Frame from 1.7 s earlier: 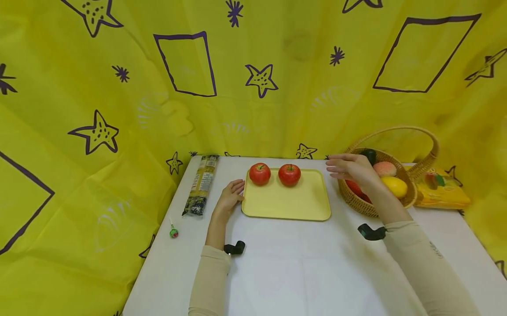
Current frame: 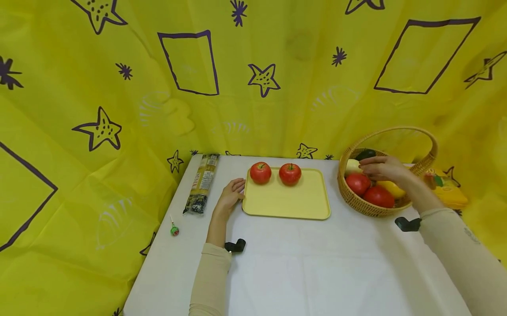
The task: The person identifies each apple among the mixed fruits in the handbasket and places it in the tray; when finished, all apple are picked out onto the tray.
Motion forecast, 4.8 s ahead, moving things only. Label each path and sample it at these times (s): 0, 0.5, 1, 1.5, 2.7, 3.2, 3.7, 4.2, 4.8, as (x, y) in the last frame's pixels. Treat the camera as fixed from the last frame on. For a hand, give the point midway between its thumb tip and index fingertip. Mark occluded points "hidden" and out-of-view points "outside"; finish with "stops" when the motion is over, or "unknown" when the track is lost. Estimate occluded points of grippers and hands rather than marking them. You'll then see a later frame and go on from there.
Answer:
red apple: (357, 183) (357, 183) (355, 184) (356, 181) (364, 169) (366, 168) (369, 167) (368, 168) (362, 170)
right hand: (366, 166) (361, 173) (360, 181) (360, 177) (381, 158) (384, 159) (388, 157) (387, 154) (381, 161)

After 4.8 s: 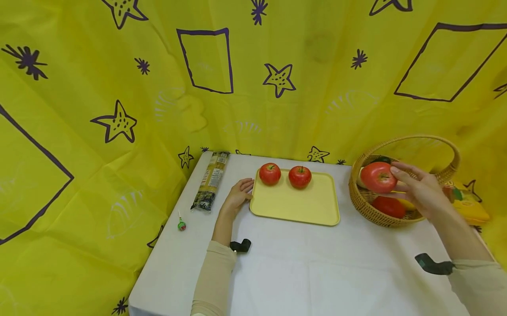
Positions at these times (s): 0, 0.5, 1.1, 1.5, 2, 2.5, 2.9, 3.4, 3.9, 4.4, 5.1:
red apple: (379, 177) (366, 178) (338, 179) (322, 177) (309, 179) (300, 179) (295, 180) (288, 183) (282, 187) (277, 192) (272, 195)
right hand: (399, 169) (385, 170) (353, 169) (335, 166) (320, 168) (311, 168) (306, 171) (299, 174) (291, 178) (284, 183) (282, 185)

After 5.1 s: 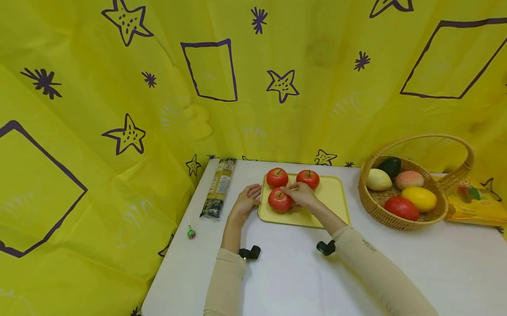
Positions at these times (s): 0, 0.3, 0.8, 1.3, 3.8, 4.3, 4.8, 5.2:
red apple: (401, 209) (401, 209) (401, 209) (401, 209) (401, 209) (395, 205) (390, 201) (386, 199)
right hand: (289, 189) (291, 188) (304, 183) (325, 175) unknown

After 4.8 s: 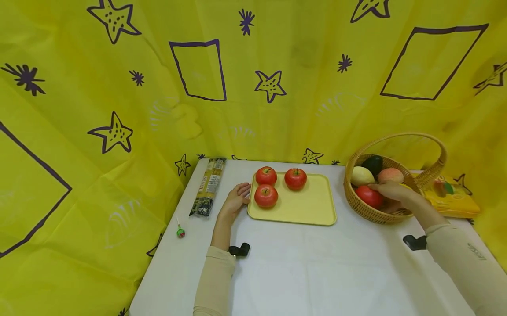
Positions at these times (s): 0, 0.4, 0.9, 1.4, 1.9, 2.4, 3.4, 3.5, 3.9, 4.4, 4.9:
red apple: (373, 197) (369, 195) (371, 188) (372, 184) (366, 180) (350, 179) (328, 178) (327, 177) (321, 178) (313, 183) (308, 186)

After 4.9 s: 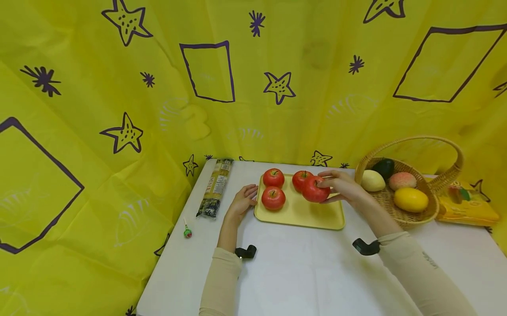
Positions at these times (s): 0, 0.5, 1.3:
red apple: (316, 189) (311, 193) (306, 198)
right hand: (322, 180) (317, 184) (310, 189)

